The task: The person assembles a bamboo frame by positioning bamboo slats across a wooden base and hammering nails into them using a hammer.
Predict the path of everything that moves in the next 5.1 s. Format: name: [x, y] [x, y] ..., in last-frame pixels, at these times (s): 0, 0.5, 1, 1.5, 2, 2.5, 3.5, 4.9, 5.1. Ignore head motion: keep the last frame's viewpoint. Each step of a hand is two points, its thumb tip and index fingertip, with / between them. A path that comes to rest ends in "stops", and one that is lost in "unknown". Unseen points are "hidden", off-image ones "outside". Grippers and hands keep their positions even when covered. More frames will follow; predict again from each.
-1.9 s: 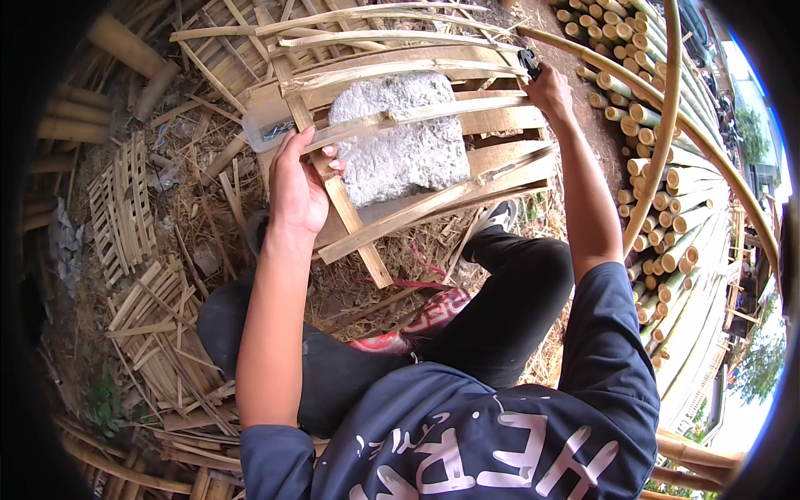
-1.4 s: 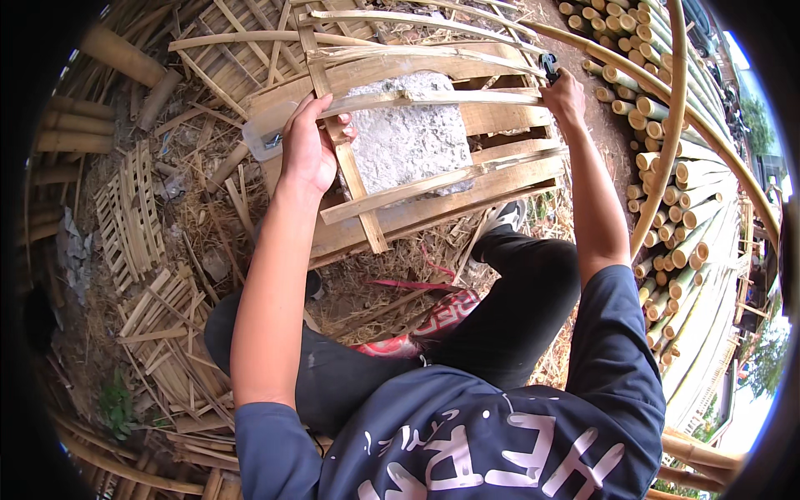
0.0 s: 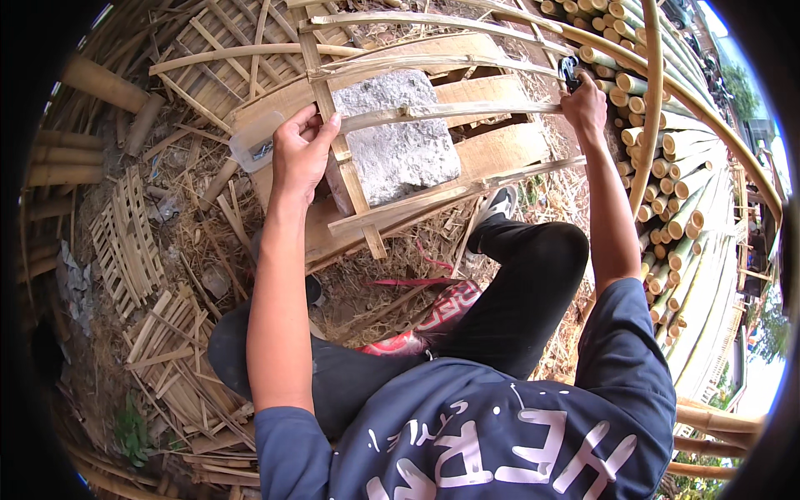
bamboo slat frame: [444, 77] [488, 97] [497, 130] [509, 158] [515, 167] [524, 168] [519, 170] [520, 192] [520, 188]
black claw hammer: [570, 75] [621, 124] [608, 190] [609, 240] [610, 282] [610, 295] [636, 264] [656, 286] [661, 219]
left hand: [339, 115]/[338, 110] [351, 121]/[350, 109] [347, 136]/[351, 121] [353, 124]/[359, 111] [396, 100]/[405, 93] [416, 92]/[421, 85] [401, 92]/[407, 82] [422, 64]/[406, 85] [425, 70]/[405, 79]
right hand: [563, 90]/[576, 78] [624, 147]/[630, 132] [603, 204]/[619, 188] [594, 248]/[607, 237] [588, 278]/[592, 279] [589, 295]/[593, 287] [624, 258]/[625, 245] [650, 272]/[654, 265] [652, 210]/[652, 207]

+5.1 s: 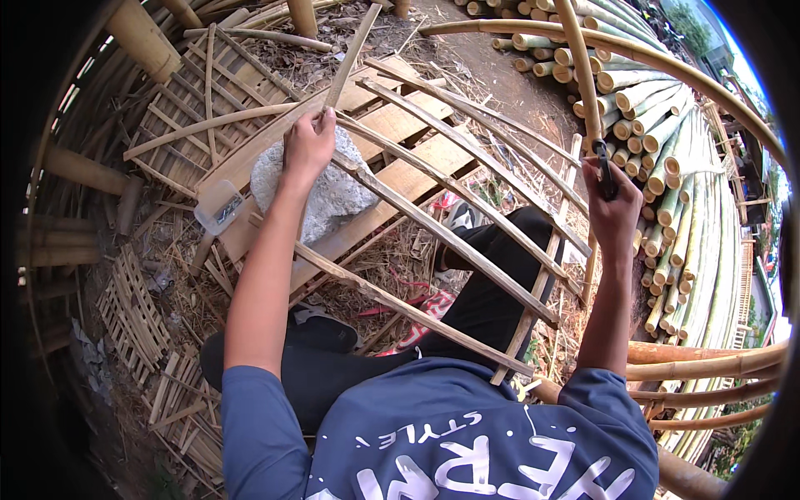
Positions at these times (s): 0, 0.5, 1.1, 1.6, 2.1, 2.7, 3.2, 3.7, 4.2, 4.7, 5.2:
bamboo slat frame: [456, 190] [453, 185] [452, 178] [450, 166] [439, 166] [439, 167] [444, 169] [444, 171] [448, 164] [444, 167] [441, 166]
black claw hammer: [605, 172] [386, 68] [349, 85] [361, 82] [378, 75] [382, 75] [382, 80] [385, 75] [387, 65] [384, 71] [383, 72]
left hand: [336, 110]/[326, 122] [346, 110]/[328, 115] [339, 117]/[327, 119] [240, 210]/[242, 213] [295, 237]/[307, 247] [304, 240]/[295, 235] [308, 240]/[292, 229] [291, 232]/[278, 226] [286, 224]/[273, 215] [286, 224]/[259, 196] [286, 220]/[256, 201]
right hand: [589, 166]/[592, 164] [368, 77]/[372, 68] [332, 105]/[345, 98] [342, 103]/[347, 98] [354, 94]/[359, 89] [361, 94]/[362, 85] [364, 98]/[367, 91] [366, 94]/[367, 87] [364, 85]/[371, 83] [364, 91]/[370, 87] [362, 84]/[374, 79]

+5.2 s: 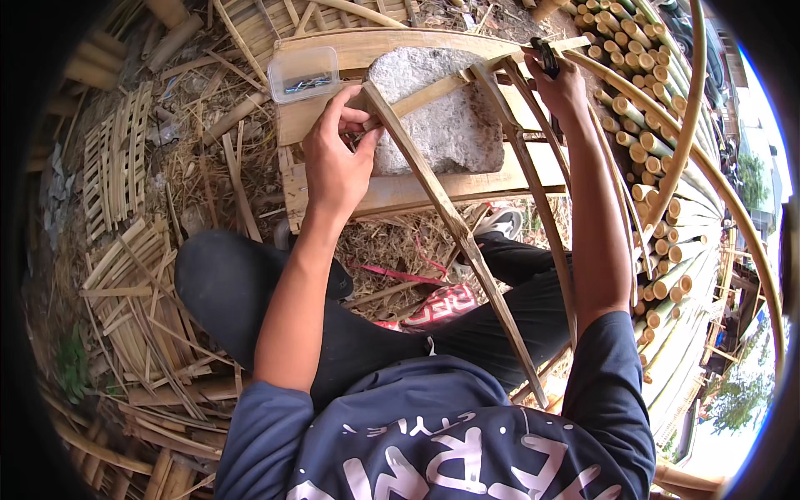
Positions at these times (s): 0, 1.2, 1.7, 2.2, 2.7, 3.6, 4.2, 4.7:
black claw hammer: [546, 60] [434, 210] stops
left hand: [379, 131]/[361, 90] [372, 131]/[358, 95] [365, 132]/[355, 99] [362, 135]/[352, 104] [363, 134]/[356, 104] [357, 133]/[350, 109] [360, 136]/[352, 111] [361, 135]/[356, 111]
right hand: [524, 56]/[530, 59] [448, 219]/[421, 154] [439, 229]/[421, 166] [447, 226]/[418, 159] [446, 226]/[420, 159] [438, 229]/[418, 164] [439, 225]/[421, 161] [443, 225]/[420, 160]

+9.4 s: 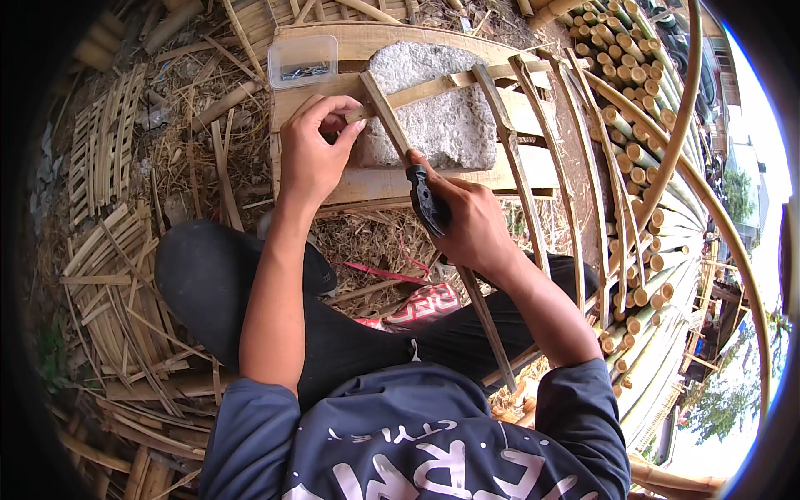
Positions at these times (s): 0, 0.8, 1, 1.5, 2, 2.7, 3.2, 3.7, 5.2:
left hand: [359, 122]/[355, 106] [358, 119]/[356, 103] [361, 117]/[356, 102] [361, 119]/[357, 103] [358, 113]/[350, 99] [283, 173]/[278, 156] [288, 179]/[284, 170] [283, 175]/[281, 167] [328, 84]/[322, 86]

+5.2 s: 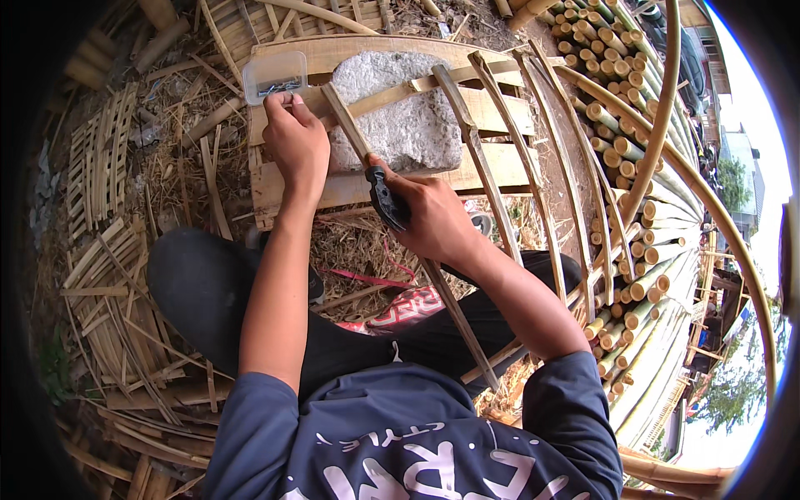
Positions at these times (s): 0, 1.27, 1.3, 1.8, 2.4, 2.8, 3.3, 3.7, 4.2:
small metal nail: hidden [289, 84] [292, 83] [337, 101] [339, 89] [321, 91] stops
left hand: [297, 98]/[292, 100] [288, 86]/[283, 87] [292, 87]/[286, 86] [331, 105]/[330, 100] [332, 96]/[333, 91] [320, 96]/[314, 93] stops

